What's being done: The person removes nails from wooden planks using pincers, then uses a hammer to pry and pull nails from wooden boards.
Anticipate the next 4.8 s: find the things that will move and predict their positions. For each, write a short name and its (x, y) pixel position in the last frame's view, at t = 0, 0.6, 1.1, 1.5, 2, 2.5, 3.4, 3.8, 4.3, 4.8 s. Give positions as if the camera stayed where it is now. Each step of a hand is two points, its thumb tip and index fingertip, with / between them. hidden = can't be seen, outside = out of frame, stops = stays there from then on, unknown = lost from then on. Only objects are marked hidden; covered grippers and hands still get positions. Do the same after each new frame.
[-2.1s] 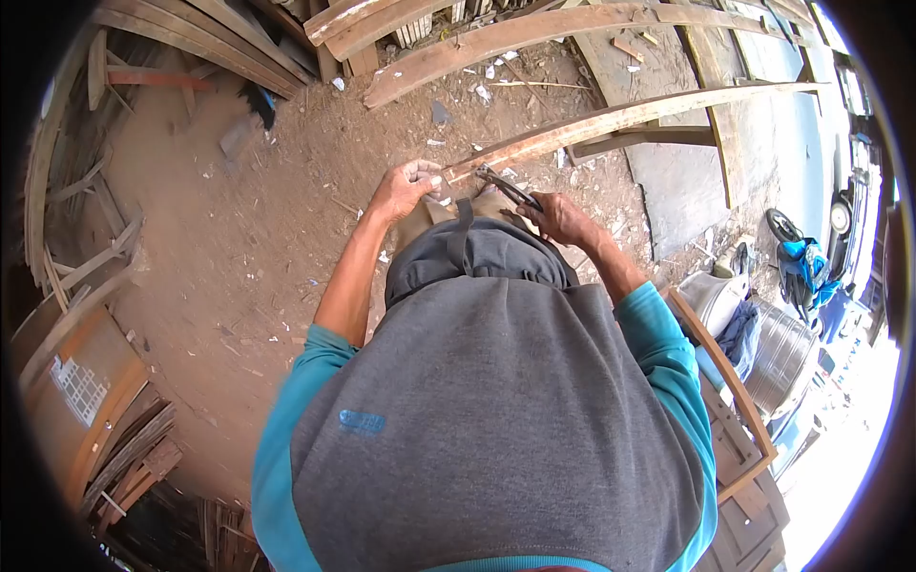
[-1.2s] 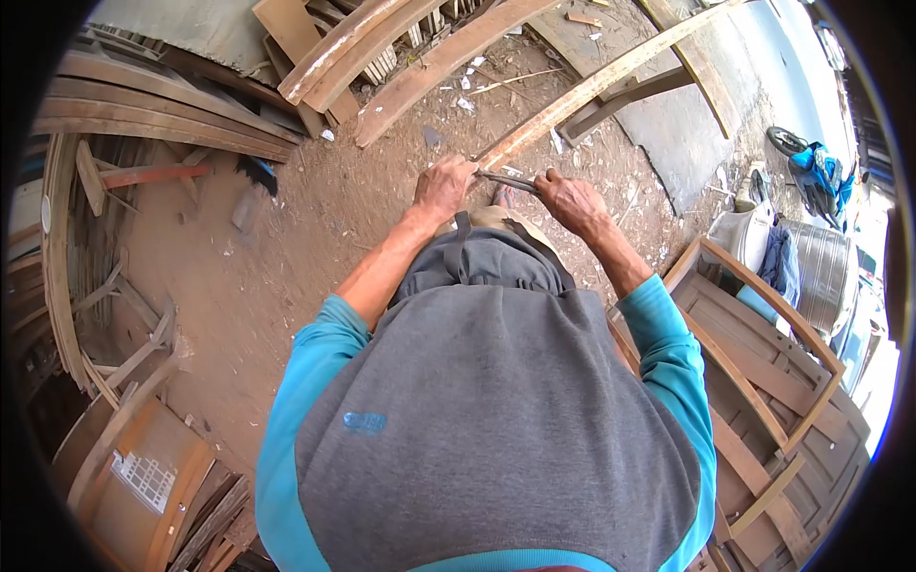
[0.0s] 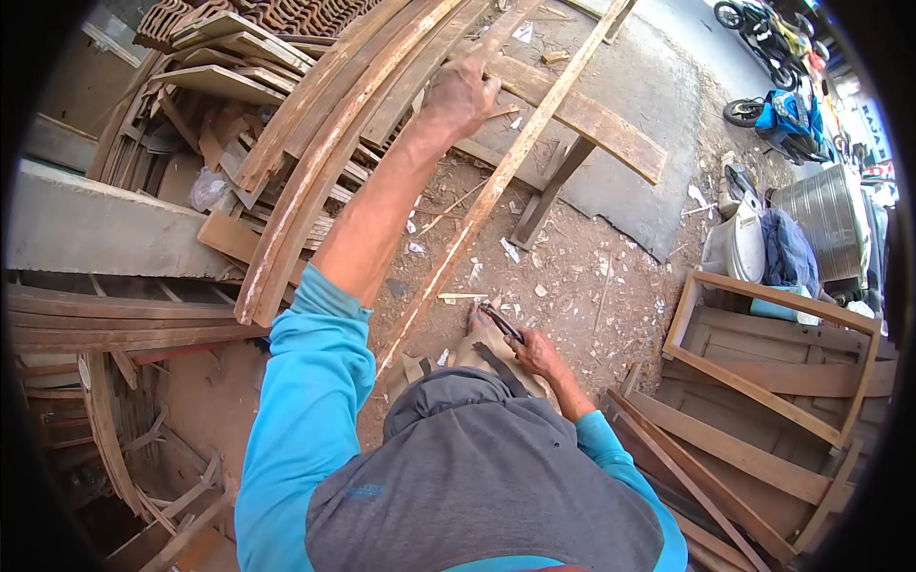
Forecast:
black metal pincers: (502, 325) (472, 355) (422, 371) (424, 372) (428, 373) (431, 369) (561, 128) (595, 116) (502, 264) (501, 250)
long wooden plank with white paint marks: (511, 163) (446, 258) (435, 258) (438, 258) (438, 261) (452, 242) (559, 99) (533, 133) (511, 159) (494, 160)
left hand: (499, 84)/(491, 48) (388, 370)/(381, 342) (401, 370)/(390, 356) (407, 370)/(389, 355) (399, 372)/(387, 352) (394, 373)/(389, 353) (440, 306)/(433, 300) (450, 289)/(440, 278) (451, 285)/(440, 274) (446, 278)/(432, 264)
right hand: (507, 338)/(516, 343) (487, 380)/(481, 373) (429, 394)/(434, 383) (433, 388)/(441, 387) (428, 391)/(437, 394) (436, 390)/(443, 382) (562, 150)/(552, 151) (601, 120)/(591, 115) (528, 278)/(515, 275) (514, 253)/(510, 256)

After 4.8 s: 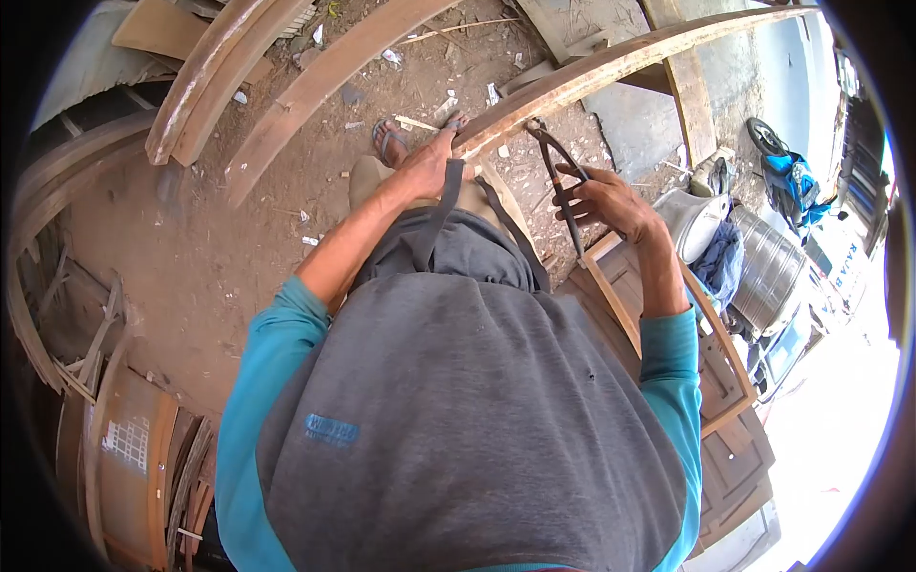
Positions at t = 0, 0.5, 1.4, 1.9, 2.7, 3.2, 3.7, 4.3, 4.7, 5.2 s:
black metal pincers: (560, 169) (498, 206) (491, 211) (536, 162) (623, 132) (561, 179) (528, 166) (750, 103) (626, 142) (585, 168)
long wooden plank with white paint marks: (608, 66) (584, 77) (590, 78) (621, 74) (627, 60) (624, 72) (615, 69) (636, 54) (624, 64) (621, 75)
left hand: (471, 157)/(453, 126) (453, 144)/(456, 138) (467, 145)/(455, 145) (463, 152)/(457, 136) (491, 158)/(456, 124) (494, 165)/(462, 132) (472, 159)/(455, 133) (477, 159)/(452, 117) (486, 159)/(469, 123) (483, 163)/(467, 126)
right hand: (579, 190)/(561, 175) (523, 233)/(508, 217) (508, 230)/(517, 242) (572, 157)/(574, 151) (644, 168)/(619, 144) (577, 210)/(559, 197) (519, 197)/(513, 199) (751, 119)/(746, 99) (640, 172)/(618, 145) (603, 186)/(582, 170)

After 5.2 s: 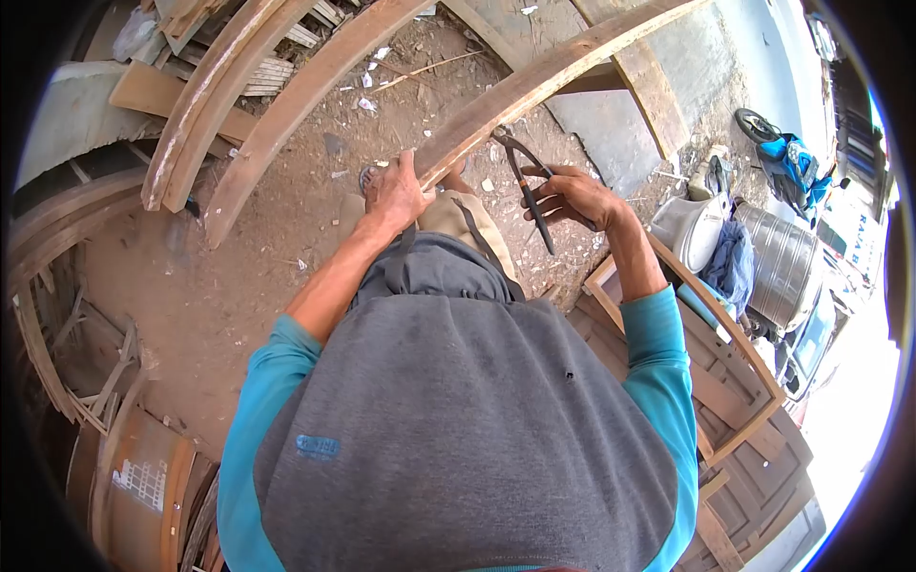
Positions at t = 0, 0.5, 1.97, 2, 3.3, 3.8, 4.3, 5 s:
black metal pincers: (525, 174) (487, 163) (574, 132) (572, 132) (631, 81) (588, 121) (571, 115) (613, 80)
long wooden plank with white paint marks: (551, 73) (544, 68) (585, 48) (584, 47) (611, 28) (607, 36) stops
left hand: (428, 189)/(409, 155) (423, 183)/(410, 156) (470, 158)/(447, 128) (470, 158)/(447, 128) (512, 116)/(477, 80) (512, 121)/(484, 93) (509, 120)/(485, 92) (507, 113)/(476, 101)
right hand: (544, 188)/(525, 177) (475, 188)/(479, 184) (594, 150)/(572, 143) (593, 150)/(572, 143) (644, 108)/(622, 91) (614, 133)/(588, 131) (575, 137)/(560, 139) (604, 106)/(599, 100)

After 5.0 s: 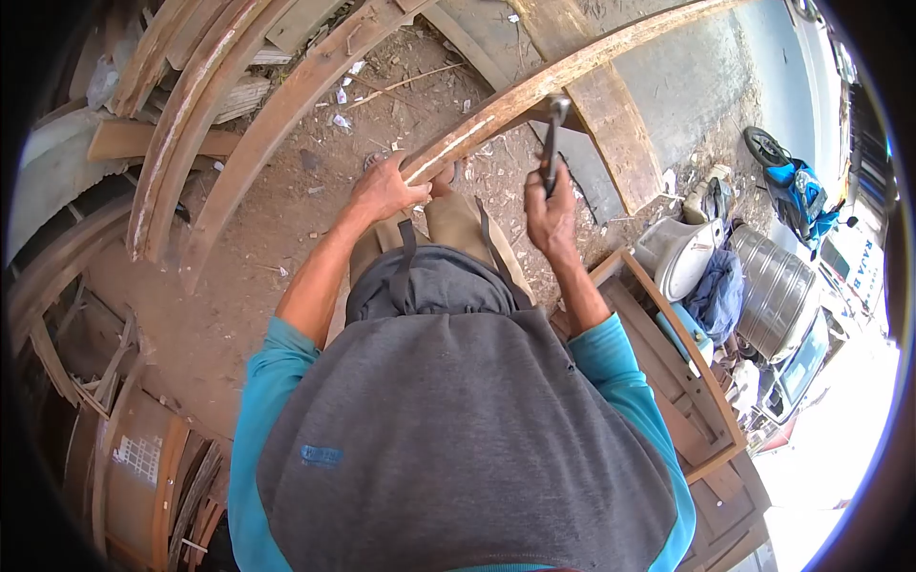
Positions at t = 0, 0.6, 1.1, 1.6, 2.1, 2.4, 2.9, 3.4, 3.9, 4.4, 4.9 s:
black metal pincers: (552, 146) (571, 162) (574, 162) (550, 143) (591, 152) (587, 152) (548, 143) (622, 135) (608, 144) (605, 133) (607, 129)
long wooden plank with white paint marks: (551, 80) (566, 81) (556, 87) (551, 81) (556, 85) (553, 86) (548, 86) (547, 86) (544, 90) (545, 75) (582, 63)
left hand: (427, 188)/(404, 166) (428, 198)/(408, 159) (428, 199)/(408, 162) (424, 192)/(403, 162) (428, 195)/(405, 161) (429, 196)/(406, 161) (426, 200)/(405, 169) (428, 197)/(407, 161) (427, 199)/(407, 163) (435, 192)/(411, 151) (504, 136)/(483, 96)
right hand: (534, 181)/(533, 170) (585, 190)/(563, 175) (589, 176)/(568, 169) (527, 166)/(523, 167) (604, 175)/(586, 150) (595, 168)/(581, 153) (528, 162)/(527, 170) (628, 152)/(610, 141) (610, 151)/(599, 155) (596, 151)/(584, 144) (625, 153)/(604, 127)

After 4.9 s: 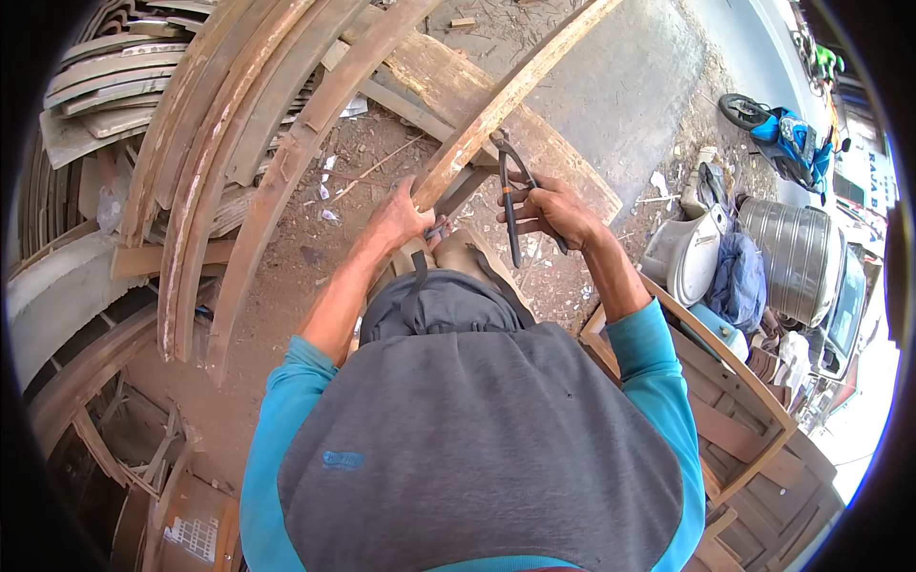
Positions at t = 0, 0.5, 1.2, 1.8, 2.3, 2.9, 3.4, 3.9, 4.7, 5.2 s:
black metal pincers: (512, 179) (520, 158) (492, 174) (522, 167) (547, 147) (562, 136) (520, 155) (554, 139) (572, 137) (569, 132)
long wooden plank with white paint marks: (487, 117) (502, 100) (501, 101) (500, 111) (502, 109) (504, 111) (500, 105) (502, 111) stops
right hand: (533, 197)/(513, 177) (541, 166)/(519, 167) (488, 196)/(492, 197) (530, 192)/(521, 183) (556, 165)/(544, 160) (568, 145)/(575, 153) (511, 170)/(509, 174) (571, 148)/(551, 141) (587, 135)/(561, 148) (577, 136)/(554, 147)

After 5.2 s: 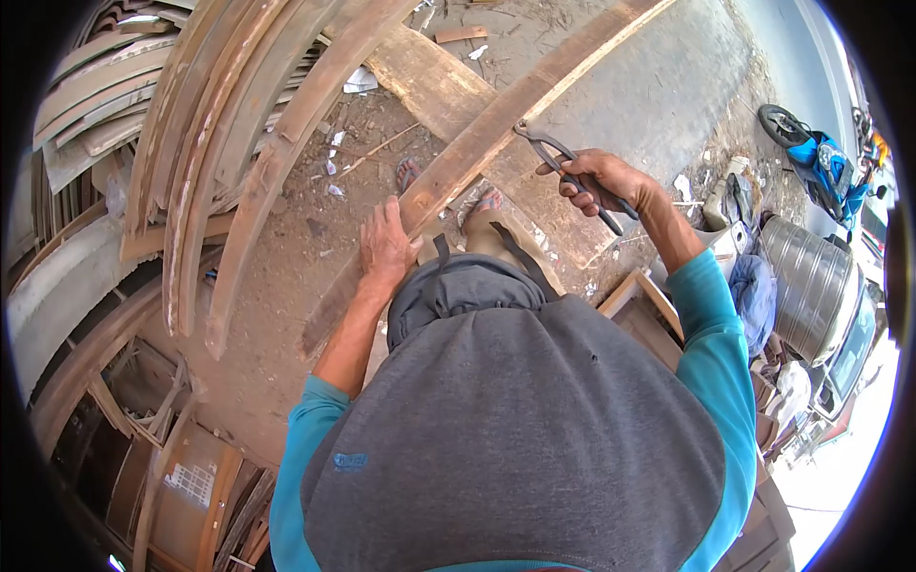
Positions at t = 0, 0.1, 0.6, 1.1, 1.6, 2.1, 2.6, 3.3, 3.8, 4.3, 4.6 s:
black metal pincers: (563, 160) (554, 163) (489, 155) (557, 167) (560, 205) (561, 208) (550, 192) (560, 194) (554, 259) (545, 256) (524, 245)
long wooden plank with white paint marks: (501, 123) (499, 124) (497, 106) (499, 104) (559, 34) outside (534, 51) (587, 12) stops
left hand: (418, 239)/(395, 198) (420, 238)/(395, 198) (405, 229)/(391, 194) (446, 183)/(410, 139) (422, 195)/(417, 170) (405, 189)/(410, 146) (409, 197)/(402, 171) (429, 191)/(411, 177) (425, 184)/(415, 169) (424, 183)/(410, 169) (429, 186)/(417, 181)
right hand: (569, 167)/(544, 173) (557, 168)/(536, 176) (482, 174)/(482, 178) (559, 186)/(544, 174) (559, 209)/(542, 223) (559, 218)/(538, 232) (546, 207)/(528, 222) (550, 214)/(540, 221) (547, 361)/(553, 278) (532, 370)/(548, 291) (519, 332)/(548, 266)

